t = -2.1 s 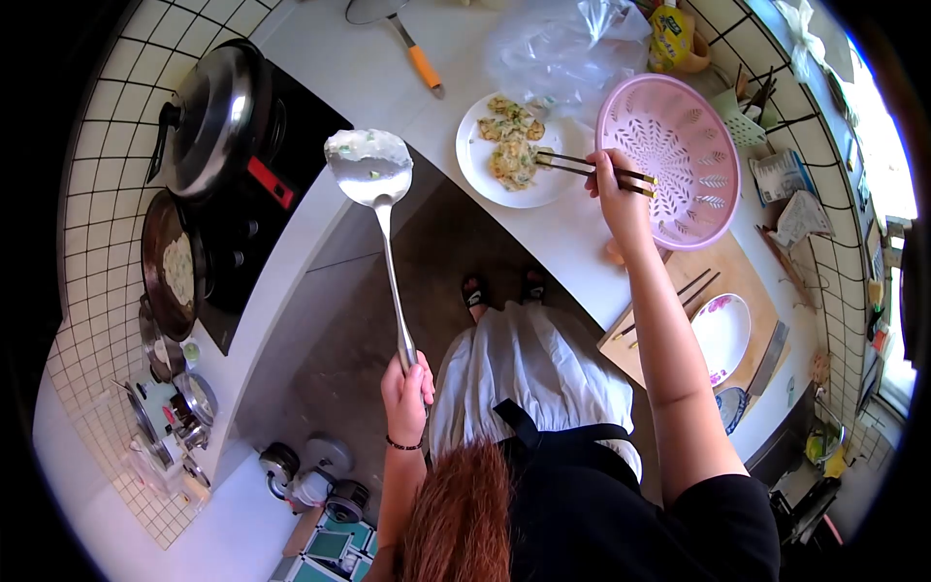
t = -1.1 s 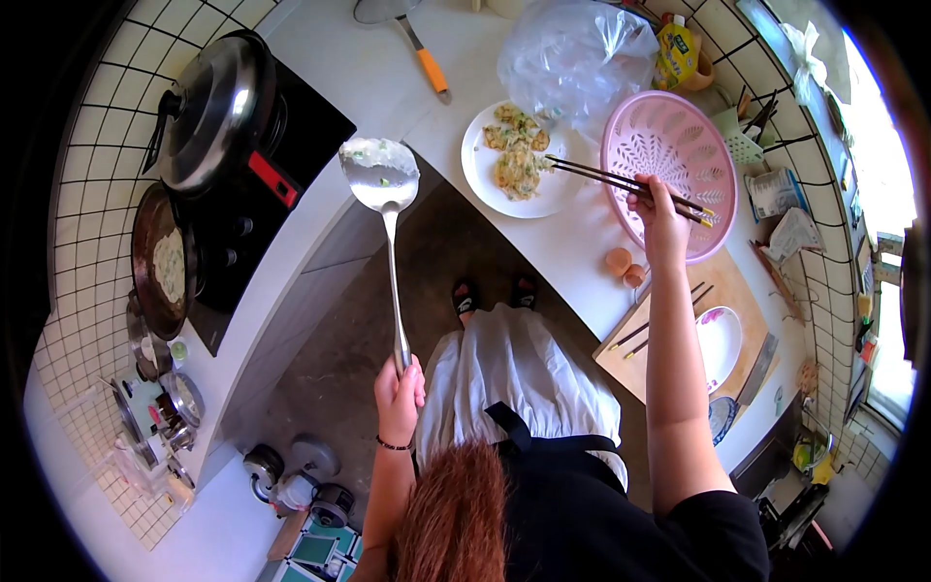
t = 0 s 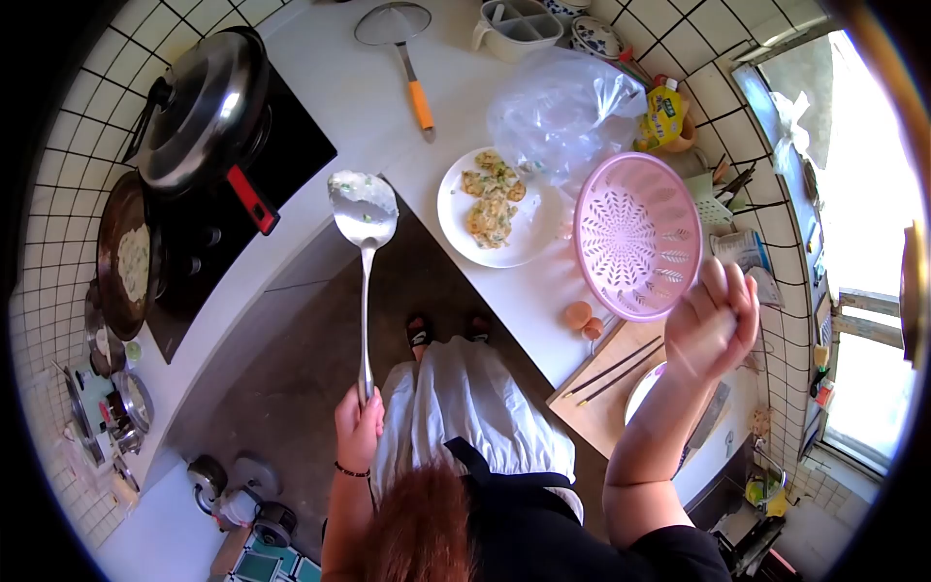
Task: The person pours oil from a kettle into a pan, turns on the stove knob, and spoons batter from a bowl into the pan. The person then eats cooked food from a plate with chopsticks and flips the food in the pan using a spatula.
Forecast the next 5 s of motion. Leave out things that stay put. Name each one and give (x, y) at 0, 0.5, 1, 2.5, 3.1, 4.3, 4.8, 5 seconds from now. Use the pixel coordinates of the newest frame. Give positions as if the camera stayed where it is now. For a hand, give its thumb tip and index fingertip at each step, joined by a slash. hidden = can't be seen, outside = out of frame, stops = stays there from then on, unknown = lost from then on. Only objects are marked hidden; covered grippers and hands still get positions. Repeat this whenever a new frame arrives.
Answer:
long steel spatula: (367, 268) (360, 277) (354, 286) (367, 279) (367, 279) (361, 289) stops
dark gold-ended chopsticks: (641, 250) (599, 163) (571, 220) (609, 225) (708, 402) (522, 224) (544, 246) (570, 246)
small browned pancake piece: (515, 191) (515, 191) (515, 191) (521, 190) hidden (453, 200) stops
right hand: (749, 280)/(736, 309) (596, 153)/(588, 150) (572, 204)/(567, 208) (658, 230)/(647, 227) (736, 321)/(725, 360) (528, 217)/(519, 217) (552, 233)/(543, 236) (578, 235)/(568, 237)

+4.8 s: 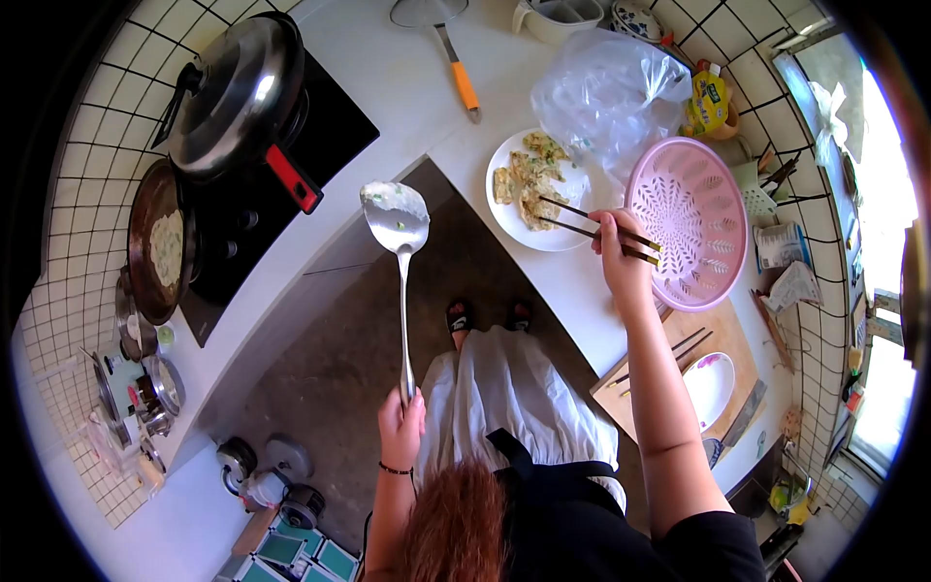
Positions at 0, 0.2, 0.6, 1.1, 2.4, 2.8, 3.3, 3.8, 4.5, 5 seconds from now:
long steel spatula: (403, 274) (406, 274) (411, 273) (411, 273) (411, 278) (408, 277) (407, 276) (407, 276) (423, 272) (422, 265)
dark gold-ended chopsticks: (598, 230) (623, 232) (589, 235) (602, 205) (606, 198) (579, 205) (587, 191) (618, 191) (669, 212) (708, 281)
large fried pancake piece: (540, 204) (551, 199) (551, 193) (567, 195) stops
torn scallion pancake chunk: hidden hidden hidden (534, 185) (534, 185) (534, 185) (533, 186) (539, 167) (582, 180) (618, 307)
right hand: (607, 216)/(596, 220) (632, 219)/(621, 221) (591, 221)/(584, 218) (612, 189)/(599, 191) (628, 184)/(612, 186) (597, 192)/(586, 191) (606, 175)/(594, 179) (672, 193)/(659, 192) (724, 214)/(711, 214) (789, 233)/(777, 248)

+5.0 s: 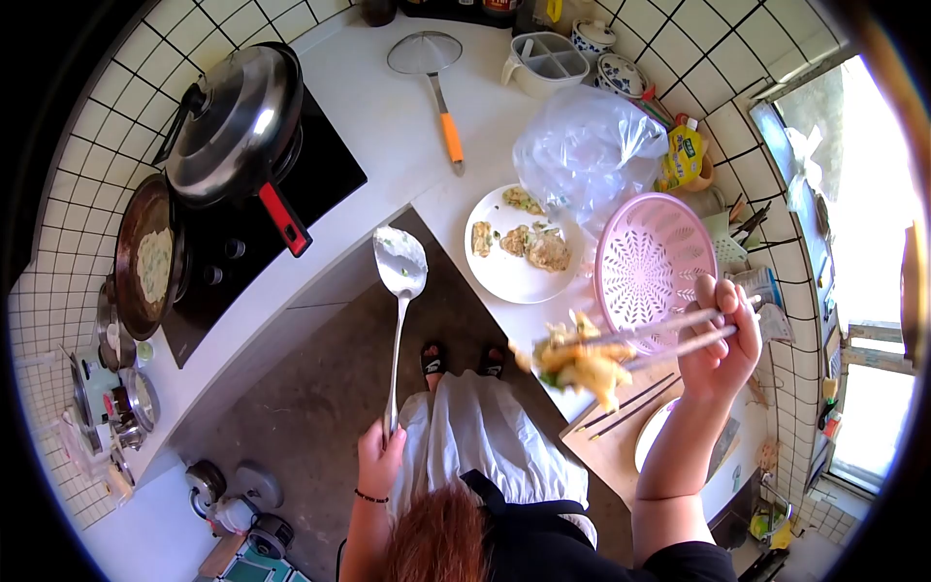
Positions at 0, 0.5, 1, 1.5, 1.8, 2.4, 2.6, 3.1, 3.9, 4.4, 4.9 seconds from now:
long steel spatula: (402, 313) (400, 309) (402, 311) (386, 320) (380, 332) (368, 343) (372, 342) (392, 336) (138, 405) (102, 313) (114, 295)
dark gold-ended chopsticks: (662, 340) (735, 448) (716, 411) (559, 247) (508, 249) (546, 328) (655, 341) (644, 324) outside hidden hidden
torn scallion pancake chunk: (579, 364) (584, 541) hidden hidden hidden hidden hidden hidden hidden hidden hidden
left hand: (401, 432)/(401, 437) (399, 426)/(400, 432) (402, 426)/(403, 431) (396, 435)/(396, 441) (390, 447)/(393, 450) (385, 457)/(388, 460) (390, 455)/(392, 460) (393, 470)/(399, 474) (191, 505)/(179, 482) (157, 459)/(147, 442) (148, 460)/(158, 456)
right hand: (744, 292)/(730, 308) (787, 342)/(772, 395) (734, 319)/(732, 373) (575, 262)/(566, 253) (531, 271)/(518, 256) (569, 326)/(566, 320) (657, 332)/(654, 329) (657, 329)/(645, 312) (195, 485)/(197, 482) (135, 363)/(145, 363) (126, 299)/(132, 295)

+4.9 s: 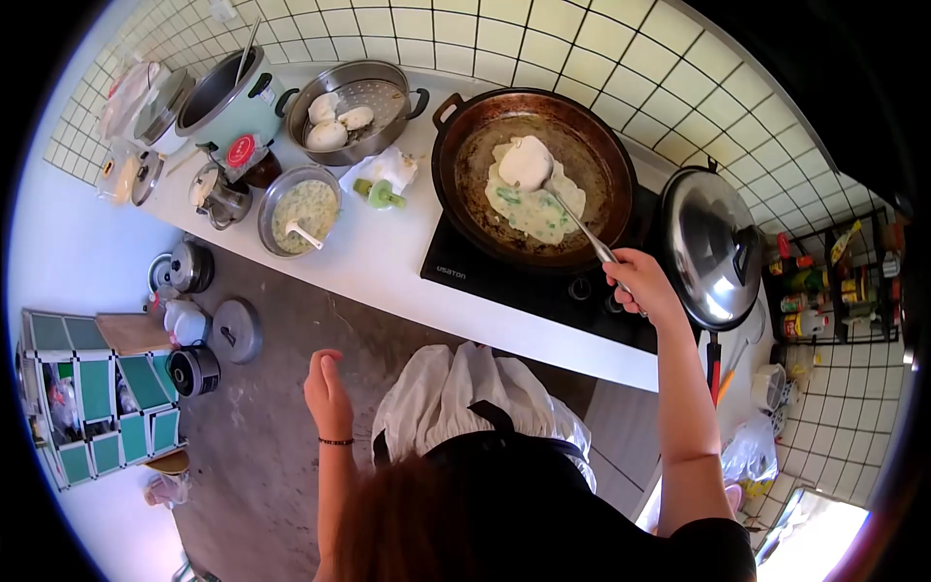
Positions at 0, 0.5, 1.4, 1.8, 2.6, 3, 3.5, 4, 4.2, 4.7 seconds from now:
long steel spatula: (563, 205) (589, 233) (492, 236) (477, 230) (442, 175) (524, 126) (543, 135) (562, 144) (592, 166) (622, 201)
left hand: (326, 358)/(339, 360) (341, 313)/(349, 322) (303, 235)/(310, 249) (299, 234)/(307, 249) (288, 230)/(297, 243) (274, 232)/(282, 245) (268, 247)/(276, 260) (268, 252)/(277, 263) (268, 253)/(276, 264) (275, 247)/(284, 259)
right hand: (609, 268)/(608, 268) (658, 320)/(654, 278) (507, 338)/(520, 299) (472, 335)/(499, 281) (441, 264)/(465, 227) (556, 176)/(559, 153) (586, 183)/(589, 161) (606, 197)/(614, 179) (631, 216)/(640, 203) (664, 252)/(666, 247)

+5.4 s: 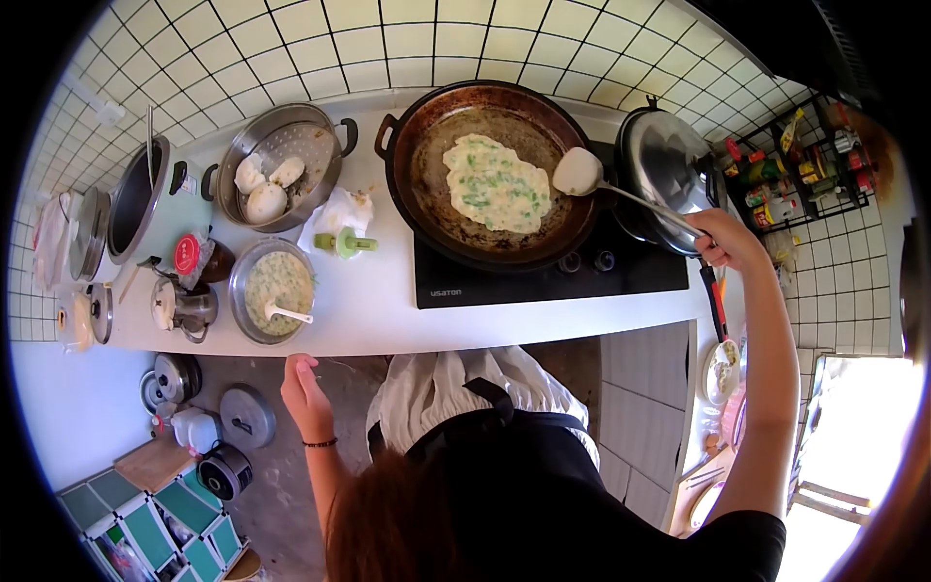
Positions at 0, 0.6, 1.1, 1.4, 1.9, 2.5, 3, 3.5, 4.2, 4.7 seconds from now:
long steel spatula: (623, 194) (622, 187) (619, 194) (616, 201) (604, 209) (623, 206) (619, 222) (617, 231) (473, 261) (432, 261)
left hand: (300, 361)/(313, 367) (349, 396)/(361, 397) (367, 411)/(379, 410) (371, 411)/(382, 410) (365, 419)/(379, 417) (360, 419)/(373, 416) (351, 412)/(367, 409) (311, 376)/(327, 379) (256, 326)/(276, 330) (234, 325)/(256, 329)
right hand: (690, 218)/(701, 229) (694, 199)/(699, 211) (695, 201)/(699, 212) (695, 204)/(701, 214) (682, 210)/(672, 225) (697, 210)/(691, 226) (697, 218)/(687, 234) (705, 258)/(679, 241) (533, 289)/(512, 279) (460, 296)/(452, 285)

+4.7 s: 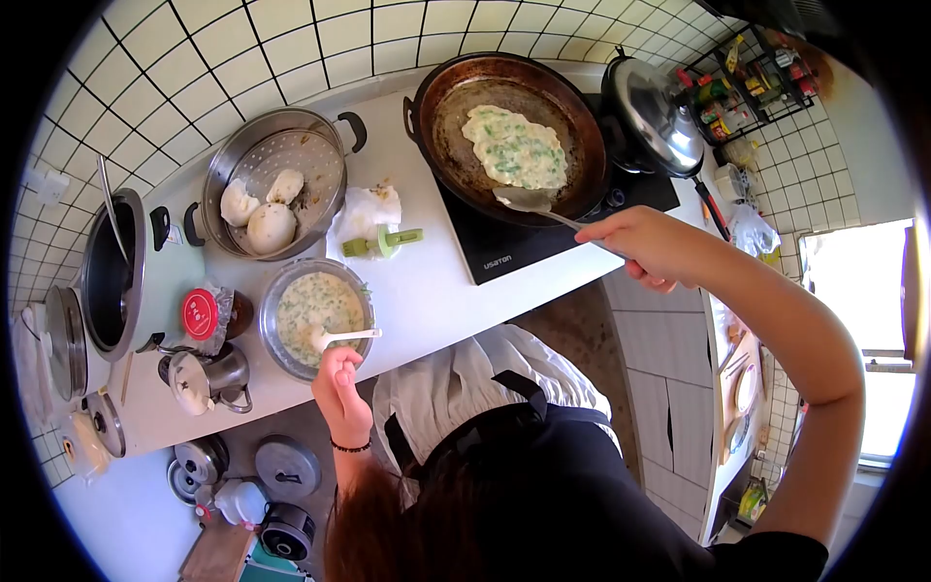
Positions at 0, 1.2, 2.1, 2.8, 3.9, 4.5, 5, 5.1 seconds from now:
long steel spatula: (564, 221) (546, 190) (549, 145) (585, 130) (615, 123) (612, 152) (586, 143) (597, 142)
large pale scallion pancake: (515, 148) (516, 146) (514, 128) (529, 103) (524, 114) (528, 113) (512, 101) (515, 98)
left hand: (338, 366)/(357, 360) (308, 360)/(330, 349) (301, 363)/(324, 351) (334, 361)/(349, 350) (360, 386)/(368, 371) (378, 389)/(382, 374) (386, 398)/(388, 383) (387, 396)/(389, 380)
right hand: (614, 243)/(583, 239) (592, 234)/(558, 220) (588, 182)/(592, 188) (636, 194)/(624, 184) (664, 180)/(664, 157) (681, 164)/(682, 168) (649, 186)/(638, 181) (660, 194)/(650, 186)

